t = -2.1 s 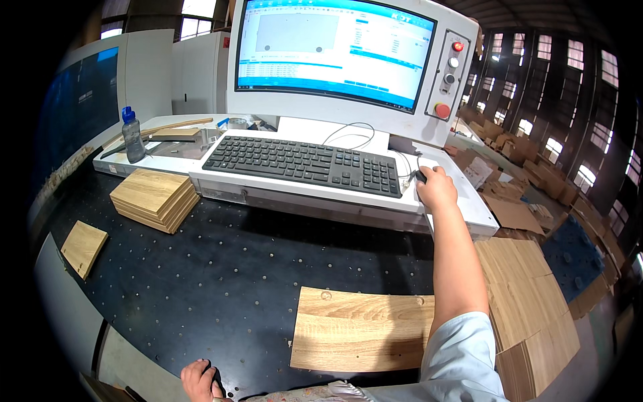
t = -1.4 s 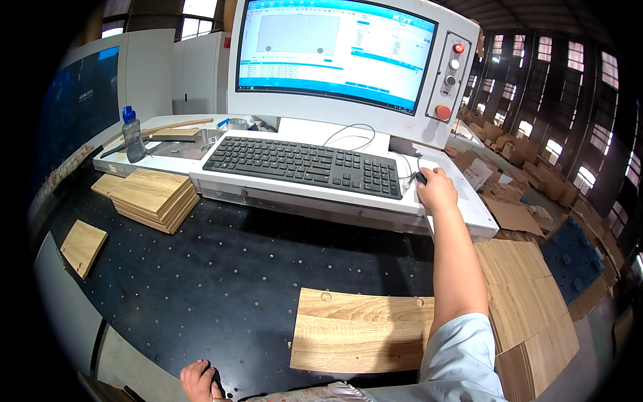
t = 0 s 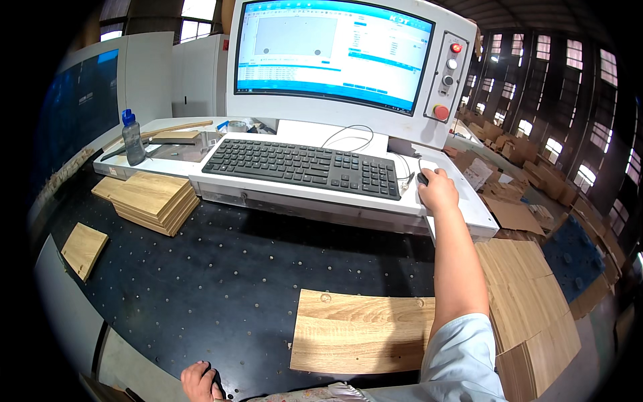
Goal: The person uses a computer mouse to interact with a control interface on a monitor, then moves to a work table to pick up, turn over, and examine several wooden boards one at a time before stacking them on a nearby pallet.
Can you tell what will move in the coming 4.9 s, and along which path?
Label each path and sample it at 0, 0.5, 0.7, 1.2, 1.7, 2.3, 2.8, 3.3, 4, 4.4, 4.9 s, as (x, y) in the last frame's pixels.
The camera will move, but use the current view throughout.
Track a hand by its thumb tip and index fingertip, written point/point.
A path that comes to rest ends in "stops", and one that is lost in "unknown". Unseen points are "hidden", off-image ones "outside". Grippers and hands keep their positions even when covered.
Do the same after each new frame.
black computer mouse: (424, 180) (423, 179) (424, 179) (423, 180) (423, 178) (423, 179) (422, 179) (419, 198) hidden hidden hidden
right hand: (422, 187)/(425, 172) (421, 186)/(424, 172) (421, 187)/(423, 172) (420, 186)/(421, 174) (421, 186)/(422, 174) (422, 186)/(422, 174) (420, 186)/(422, 173) (342, 250)/(330, 236) (93, 314)/(88, 301) (105, 265)/(116, 248) (97, 263)/(104, 252)

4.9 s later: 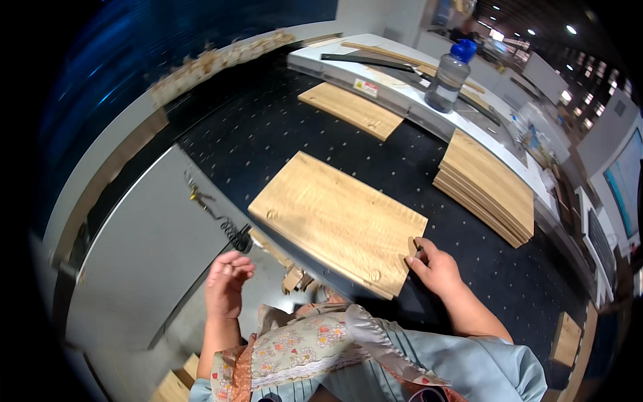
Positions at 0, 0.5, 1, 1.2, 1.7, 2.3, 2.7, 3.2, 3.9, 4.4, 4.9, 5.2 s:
drilled wooden board: (352, 110) (351, 107) (342, 110) (336, 132) (343, 214) (342, 223) stops
plain wooden board: (492, 179) (492, 179) (492, 179) (492, 179) (492, 179) (493, 186) (493, 188) (502, 197) (496, 210) (494, 213) (455, 192) (383, 166)
left hand: (229, 266)/(237, 254) (261, 200)/(272, 179) (258, 192)/(269, 176) (255, 175)/(264, 158) (270, 194)/(284, 166) (262, 203)/(269, 179) (262, 203)/(270, 178) (262, 203)/(269, 179) (261, 194)/(271, 175) (267, 156)/(279, 138) (326, 160)/(354, 160) (263, 144)/(269, 116)
right hand: (408, 261)/(417, 241) (376, 149)/(384, 139) (371, 150)/(371, 147) (392, 183)/(394, 179) (430, 247)/(433, 243) (449, 181)/(460, 180) (449, 190)/(467, 182) (470, 202)/(488, 192) (493, 224)/(489, 222) (484, 240)/(485, 240) (394, 244)/(433, 222) (352, 194)/(375, 176)

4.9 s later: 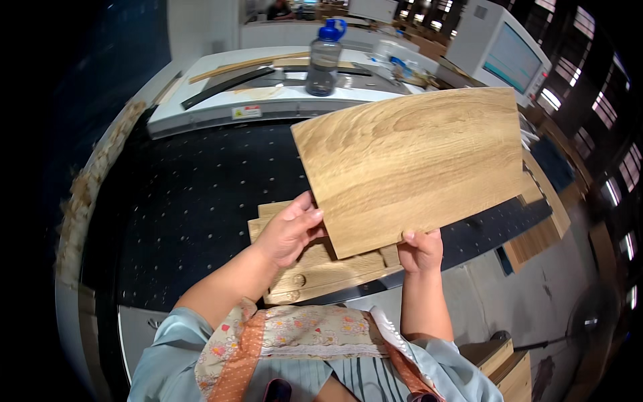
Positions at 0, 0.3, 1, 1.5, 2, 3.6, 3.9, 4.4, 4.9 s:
plain wooden board: (417, 164) (334, 178) (241, 197) (242, 168) (205, 156) (211, 147) (215, 143) (211, 182) (182, 175)
left hand: (316, 210)/(326, 191) (230, 239)/(213, 207) (188, 254)/(198, 247) (184, 233)/(191, 226) (159, 196)/(163, 185) (150, 203)/(166, 195) (148, 202)/(164, 193) (136, 198)/(133, 187) (212, 205)/(208, 178)
right hand: (412, 230)/(417, 195) (353, 220)/(347, 192) (272, 232)/(268, 208) (262, 227)/(268, 189) (237, 182)/(246, 151) (259, 184)/(270, 160) (255, 186)/(262, 164) (245, 175)/(246, 174) (204, 195)/(204, 198)

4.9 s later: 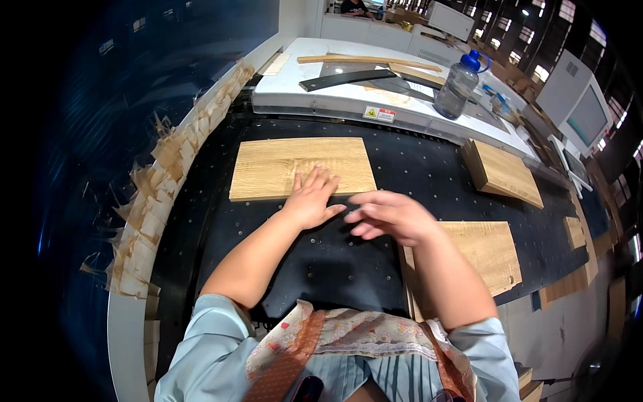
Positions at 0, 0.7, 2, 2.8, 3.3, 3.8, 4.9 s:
pair of drilled wooden boards: (452, 273) (452, 273) (452, 273) (463, 271) (480, 307) (473, 260) (470, 287)
drilled wooden board: (467, 260) (467, 260) (467, 260) (475, 264) (491, 300) (485, 257) (479, 286)
plain wooden board: (302, 167) (281, 141) (273, 134) hidden hidden hidden hidden
left hand: (339, 208)/(336, 177) (333, 164)/(327, 145) (304, 154)/(305, 135) (393, 270)/(388, 249) (416, 268)/(409, 242) (394, 243)/(396, 208) (423, 213)/(405, 210)
right hand: (367, 204)/(354, 204) (496, 322)/(485, 319) (471, 307)/(474, 308) (495, 273)/(499, 271) (511, 322)/(506, 307) (495, 294)/(509, 265) (490, 328)/(489, 325)

